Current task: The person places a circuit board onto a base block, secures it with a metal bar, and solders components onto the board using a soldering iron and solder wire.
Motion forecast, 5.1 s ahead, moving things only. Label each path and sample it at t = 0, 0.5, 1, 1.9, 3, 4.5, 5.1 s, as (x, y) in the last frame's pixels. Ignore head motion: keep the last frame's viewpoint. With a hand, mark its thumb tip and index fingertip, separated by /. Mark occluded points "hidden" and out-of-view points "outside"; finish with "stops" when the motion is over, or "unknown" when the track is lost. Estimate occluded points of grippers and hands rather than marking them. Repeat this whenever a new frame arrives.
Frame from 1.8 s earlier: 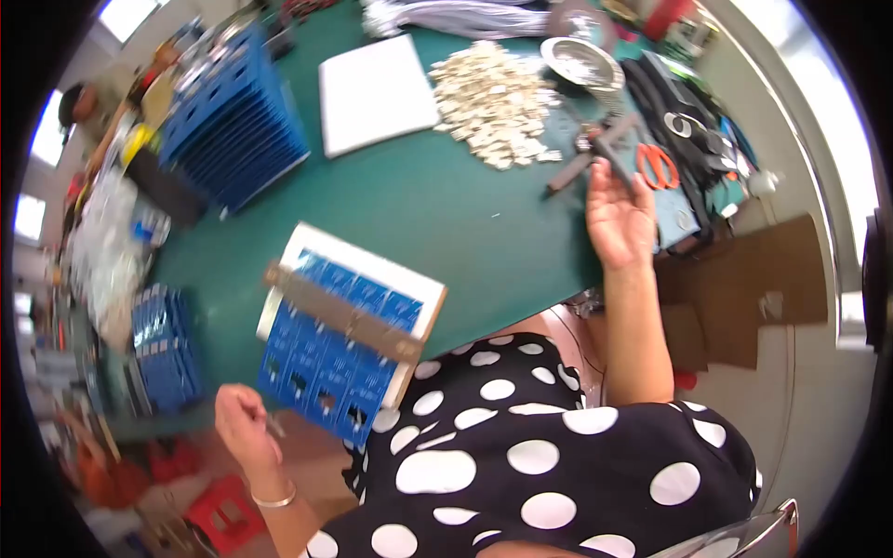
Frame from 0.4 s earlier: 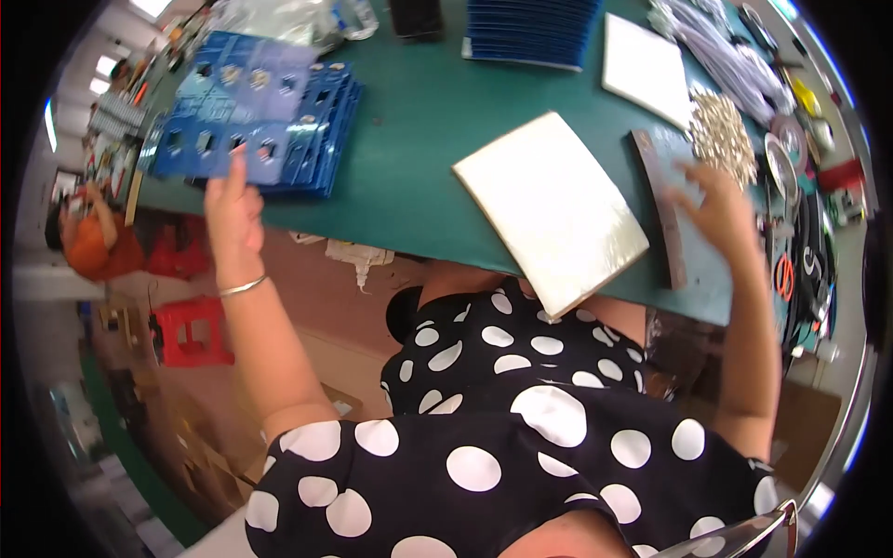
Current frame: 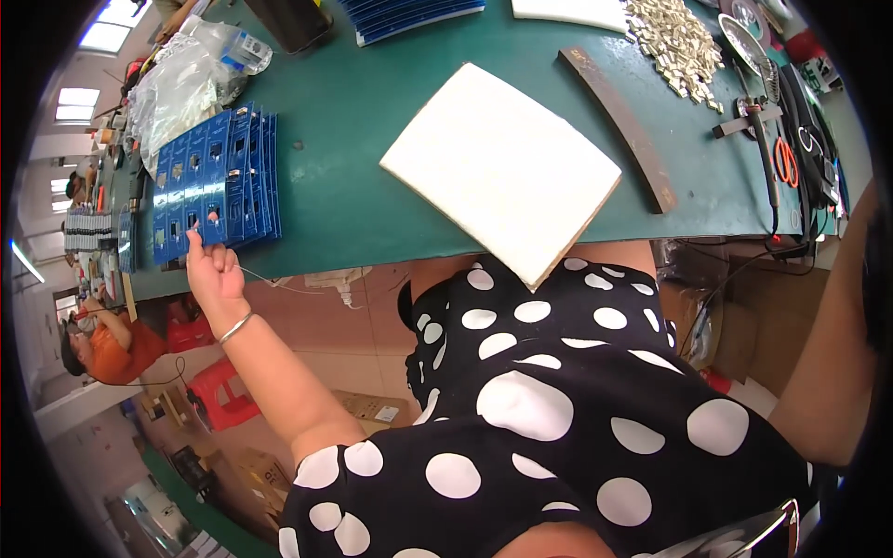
blue circuit board panel: outside outside outside outside outside (393, 120) (495, 197)
white foam block with cardboard backing: (501, 173) (501, 173) (501, 173) (519, 145) outside (433, 60) (516, 176)
thin silver solder wire: (268, 282) (274, 287) (272, 310) (248, 217) (298, 36) hidden hidden
left hand: (186, 231)/(199, 218) (193, 234)/(210, 232) (202, 241)/(231, 264) (186, 132)/(200, 103) outside (356, 62)/(420, 20) (549, 221)/(579, 185)
right hand: (676, 108)/(663, 55) (560, 332)/(560, 281) (579, 308)/(584, 229) (617, 160)/(612, 126) outside (437, 65)/(446, 5) (563, 269)/(546, 268)

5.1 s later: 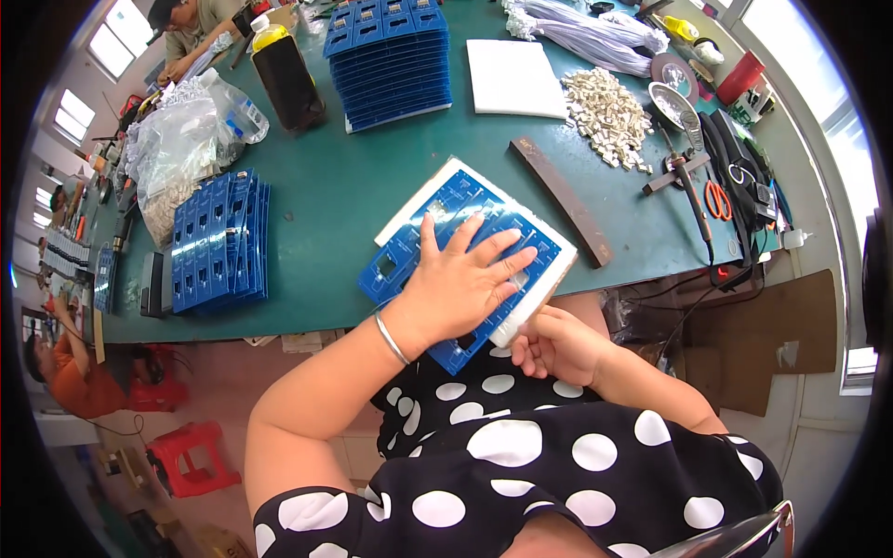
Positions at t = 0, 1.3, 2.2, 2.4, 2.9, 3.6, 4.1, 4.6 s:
rusty flat metal bar: (562, 199) (479, 219) (466, 242) stops
gray and red soldering iron: (688, 186) (688, 186) (690, 192) (663, 182) (492, 221) (503, 193) (504, 229) (499, 235)
thin silver solder wire: hidden hidden hidden hidden hidden (397, 269) (417, 251) (417, 249)
left hand: (505, 287)/(529, 254) (445, 283)/(450, 269) (381, 264)/(381, 236) (430, 271)/(439, 237) (477, 292)/(476, 266) (390, 277)/(383, 277) (403, 274)/(397, 269) (404, 274)/(399, 266)
right hand: (520, 327)/(505, 329) (497, 261)/(497, 210) (693, 189)/(686, 183) (658, 212)/(671, 192) (489, 274)/(509, 248) (545, 226)/(538, 199) (512, 261)/(525, 234) (504, 263)/(516, 238)

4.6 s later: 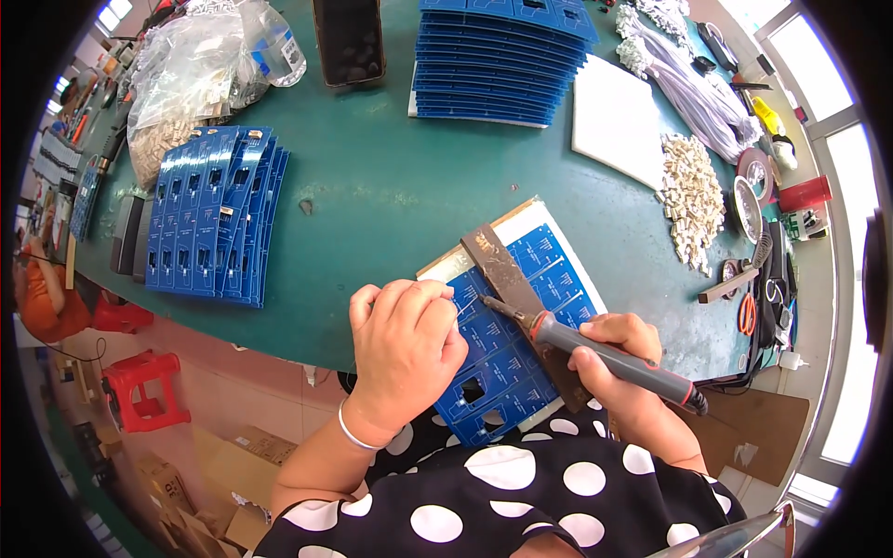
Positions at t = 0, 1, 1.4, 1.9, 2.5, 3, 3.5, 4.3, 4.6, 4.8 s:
gray and red soldering iron: (583, 347) (579, 326) (590, 359) (580, 356) (589, 360) (599, 381) (593, 375) (603, 390) (594, 393) (593, 392)
thin silver solder wire: (467, 304) (462, 279) (471, 317) (468, 313) (470, 317) (492, 340) (489, 329) (486, 352) stops
left hand: (442, 326)/(443, 323) (437, 297)/(437, 297) (442, 334)/(449, 338) (450, 327)/(448, 333) (441, 328)/(444, 327) (472, 354)/(472, 361) (474, 340)/(469, 352) (458, 360)/(464, 366) (468, 364)/(471, 371) (470, 357)/(471, 365)
right hand: (563, 357)/(585, 334) (570, 332)/(584, 313) (572, 372)/(590, 349) (563, 370)/(580, 343) (574, 373)/(591, 348) (585, 389)/(602, 369) (579, 384)/(598, 363) (587, 398)/(606, 375) (581, 405)/(599, 382) (579, 405)/(598, 382)

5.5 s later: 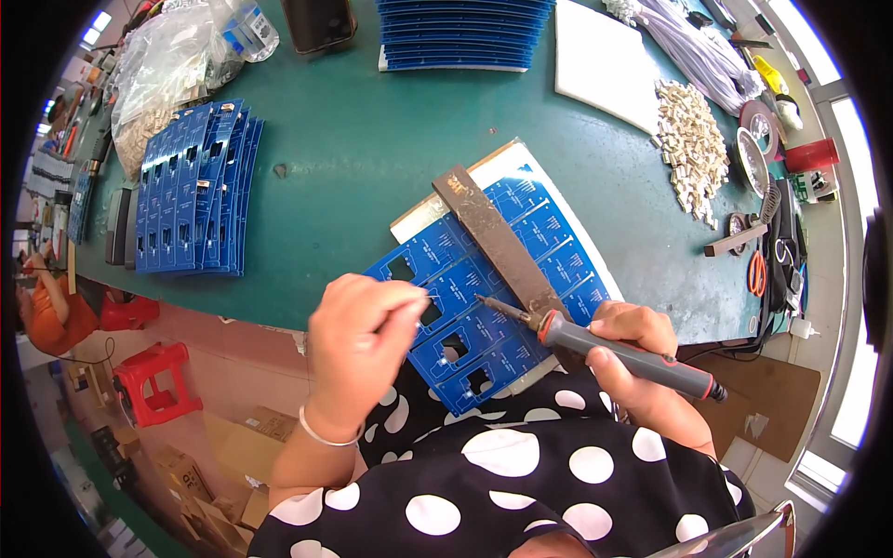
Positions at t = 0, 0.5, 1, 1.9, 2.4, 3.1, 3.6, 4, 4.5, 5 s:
gray and red soldering iron: (593, 346) (600, 329) (600, 334) (606, 377) (601, 369) (615, 384) (605, 383) (609, 380) stops
thin silver solder wire: (435, 299) (244, 260) (302, 263) (495, 327) (492, 317) (482, 343) (494, 338) (494, 335) (480, 328) (407, 314)
left hand: (415, 304)/(414, 299) (242, 274)/(243, 273) (284, 282)/(280, 276) (473, 343)/(472, 345) (469, 328)/(470, 336) (460, 351)/(460, 355) (470, 348)/(472, 354) (468, 344)/(469, 352) (453, 336)/(458, 332) (388, 322)/(383, 320)
right hand: (579, 355)/(596, 333) (584, 339)/(601, 315) (585, 341)/(601, 319) (589, 388)/(608, 362) (587, 380)/(606, 352) (603, 394)/(618, 373) (591, 392)/(605, 368) (595, 387)/(609, 364) (600, 381)/(614, 358) (600, 390)/(618, 363)

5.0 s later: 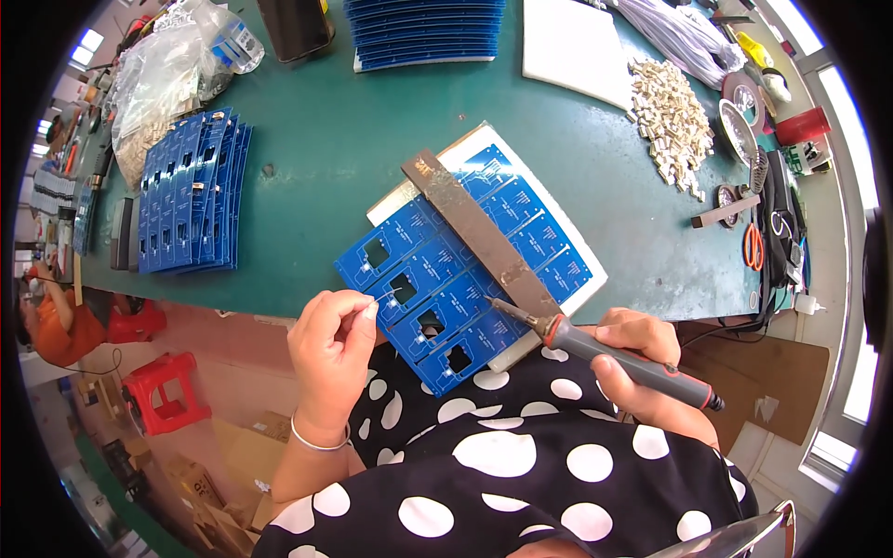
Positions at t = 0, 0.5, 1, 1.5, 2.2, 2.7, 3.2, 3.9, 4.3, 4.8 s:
gray and red soldering iron: (597, 352) (618, 379) (609, 380) (605, 373) (603, 363) (618, 381) (608, 382) (606, 379) (617, 378) (597, 233)
thin silver solder wire: (386, 296) (467, 332) (493, 339) (490, 332) (492, 322) (496, 351) (493, 351) (495, 343) (420, 307) (557, 262)
left hand: (369, 305)/(364, 302) (440, 346)/(437, 352) (462, 352)/(468, 360) (464, 345)/(467, 354) (465, 335)/(470, 331) (464, 362)/(469, 365) (464, 357)/(471, 362) (472, 349)/(475, 357) (412, 315)/(407, 306) (541, 277)/(546, 259)
right hand: (584, 365)/(600, 336) (614, 396)/(627, 367) (596, 393)/(611, 367) (594, 388)/(607, 359) (590, 377)/(605, 349) (611, 396)/(623, 366) (600, 393)/(610, 367) (597, 389)/(609, 364) (612, 386)/(621, 362) (555, 291)/(578, 248)

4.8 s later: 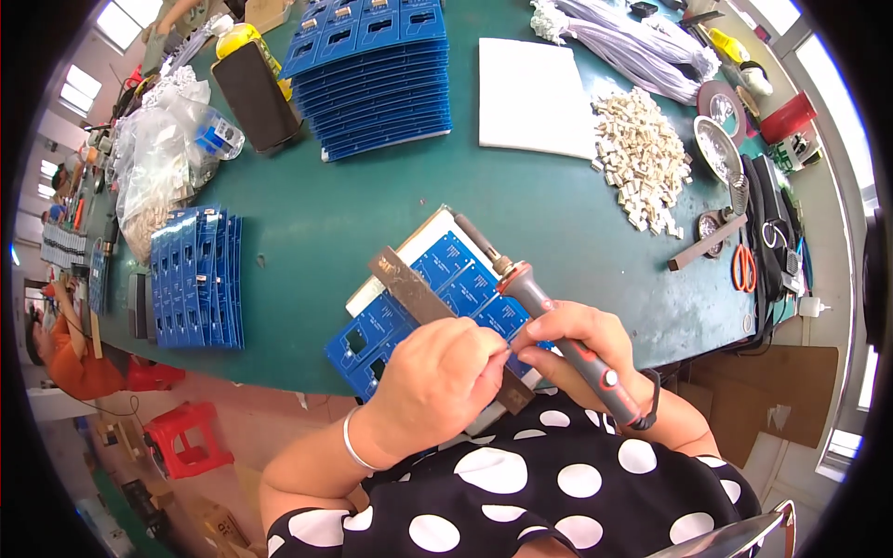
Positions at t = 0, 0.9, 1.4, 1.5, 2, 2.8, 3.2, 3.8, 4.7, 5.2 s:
gray and red soldering iron: (547, 312) (588, 255) (573, 271) (572, 270) (564, 263) (579, 284) (570, 286) (566, 284) (606, 304) (593, 315)
thin silver solder wire: (509, 345) (447, 272) (449, 273) (448, 272) (445, 263) (456, 278) (453, 278) (450, 274) (469, 285) (480, 289)
left hand: (497, 356)/(495, 346) (414, 304)/(413, 308) (418, 301)/(418, 305) (419, 299)/(417, 303) (419, 289)/(415, 295) (422, 301)/(421, 305) (422, 300)/(420, 304) (425, 294)/(421, 296) (445, 301)/(441, 300) (454, 308)/(453, 311)
right hand: (512, 367)/(523, 334) (600, 246)/(581, 241) (574, 266)/(564, 261) (574, 266)/(563, 260) (566, 259)/(556, 254) (580, 279)/(571, 273) (572, 280)/(564, 275) (567, 281)/(560, 273) (612, 307)/(603, 291) (596, 319)/(589, 304)

